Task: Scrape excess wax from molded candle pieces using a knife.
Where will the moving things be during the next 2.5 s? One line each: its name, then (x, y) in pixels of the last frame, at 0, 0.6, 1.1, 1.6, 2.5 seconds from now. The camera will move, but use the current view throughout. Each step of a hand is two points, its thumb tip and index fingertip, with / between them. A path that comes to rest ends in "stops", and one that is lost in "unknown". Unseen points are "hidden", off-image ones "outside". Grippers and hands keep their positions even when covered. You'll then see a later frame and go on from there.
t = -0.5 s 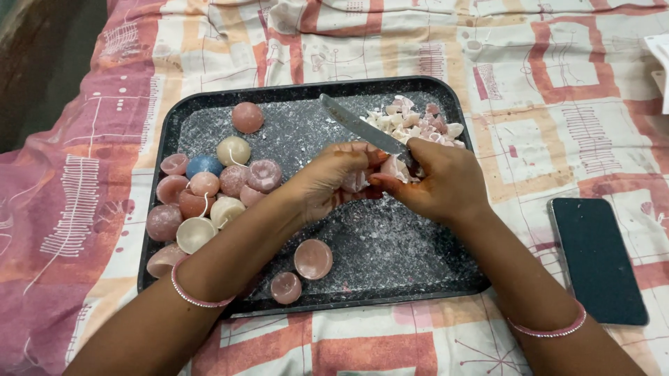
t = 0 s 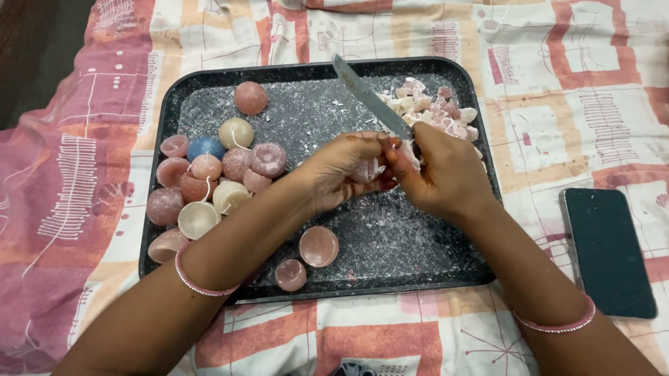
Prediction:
steel knife: (375, 102) (373, 105) (396, 93) (390, 96) (382, 99)
pink molded wax piece: (365, 169) (367, 159) (369, 150) (366, 130) (382, 137)
small pale pink wax fragment: (410, 156) (402, 138) hidden hidden hidden
left hand: (389, 145)/(398, 150) (382, 136)/(385, 134) (359, 124)/(378, 121) (386, 116)/(372, 98) (400, 139)/(403, 113)
right hand: (390, 154)/(418, 155) (389, 144)/(417, 157) (407, 123)/(434, 148) (376, 159)/(429, 154) (371, 171)/(412, 158)

